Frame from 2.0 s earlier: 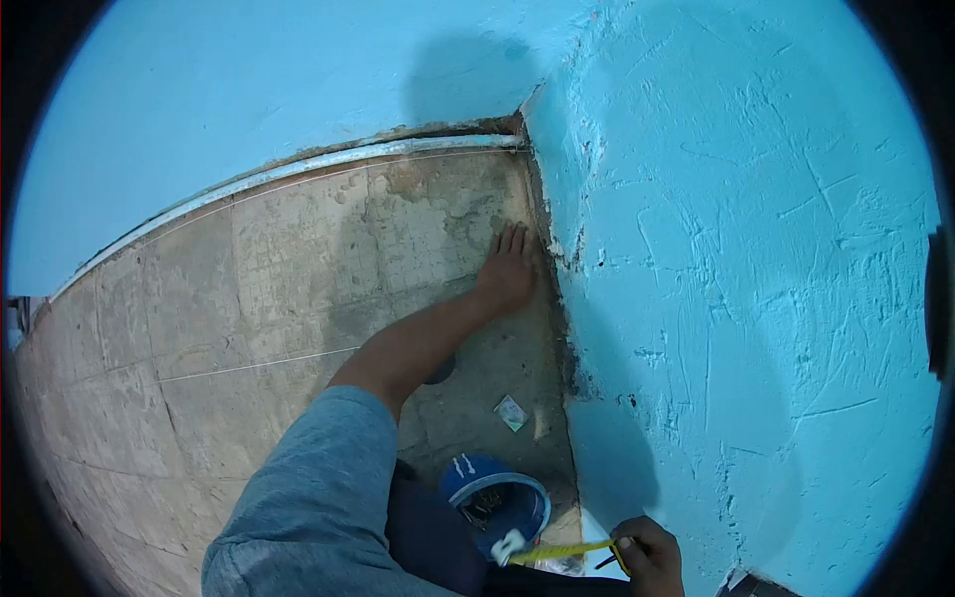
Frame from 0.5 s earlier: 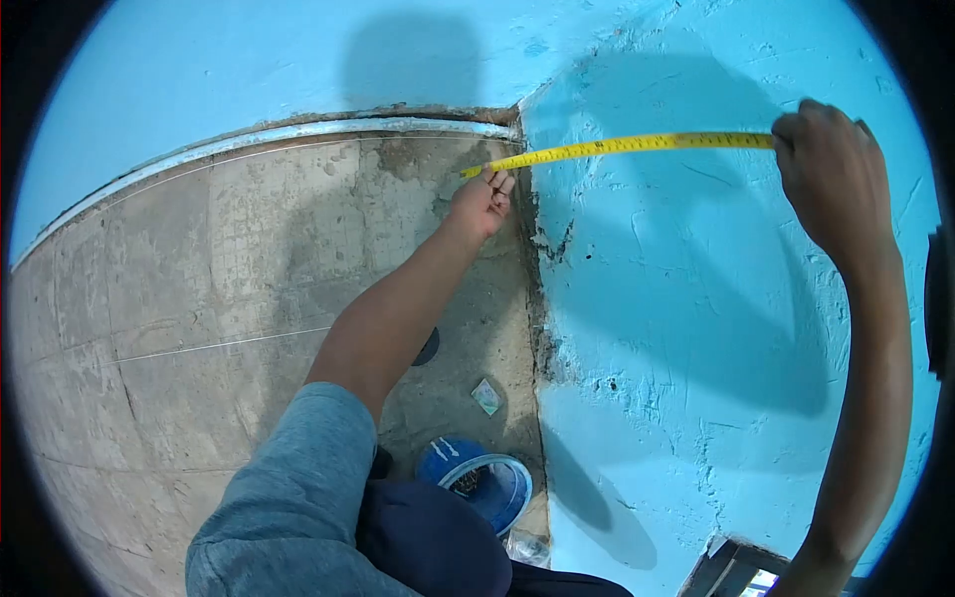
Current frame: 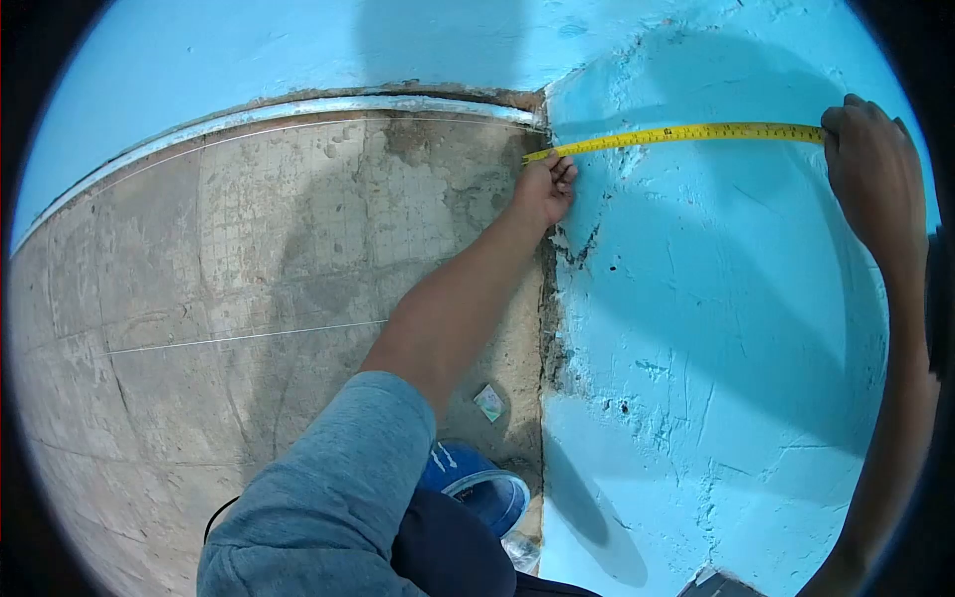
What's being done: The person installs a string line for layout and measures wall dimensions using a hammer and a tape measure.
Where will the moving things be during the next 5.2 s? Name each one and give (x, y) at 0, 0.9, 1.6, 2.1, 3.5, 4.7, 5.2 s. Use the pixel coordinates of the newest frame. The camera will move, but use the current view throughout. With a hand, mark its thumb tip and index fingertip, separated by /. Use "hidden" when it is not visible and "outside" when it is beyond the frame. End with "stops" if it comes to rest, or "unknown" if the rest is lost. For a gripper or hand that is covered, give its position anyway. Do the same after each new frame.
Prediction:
yellow tape measure: (694, 133) (664, 114) (656, 101) (704, 234) (673, 303) hidden hidden
dark round string spool: (424, 349) (424, 349) (424, 349) (417, 341) (458, 352) (451, 349) (451, 349)
left hand: (551, 153)/(559, 156) (520, 184)/(511, 170) (517, 185)/(519, 162) (408, 350)/(401, 323) (460, 364)/(454, 339) unknown
right hand: (837, 124)/(840, 128) (785, 100)/(787, 99) (783, 79)/(781, 72) (857, 246)/(860, 257) (806, 322)/(806, 326) unknown

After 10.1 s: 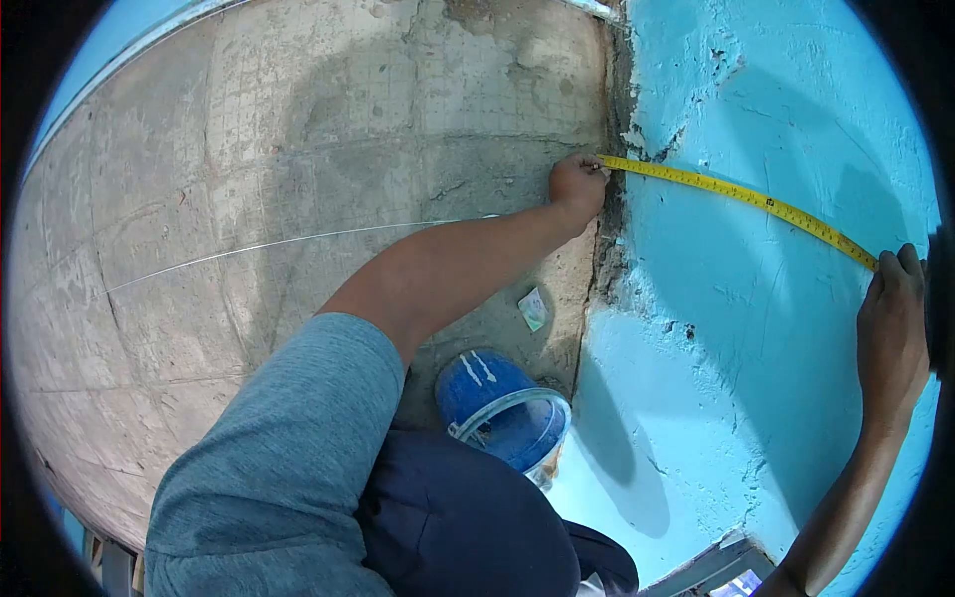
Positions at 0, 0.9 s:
yellow tape measure: (762, 201) (619, 389)
right hand: (891, 276)/(896, 258) (659, 534)/(707, 506)

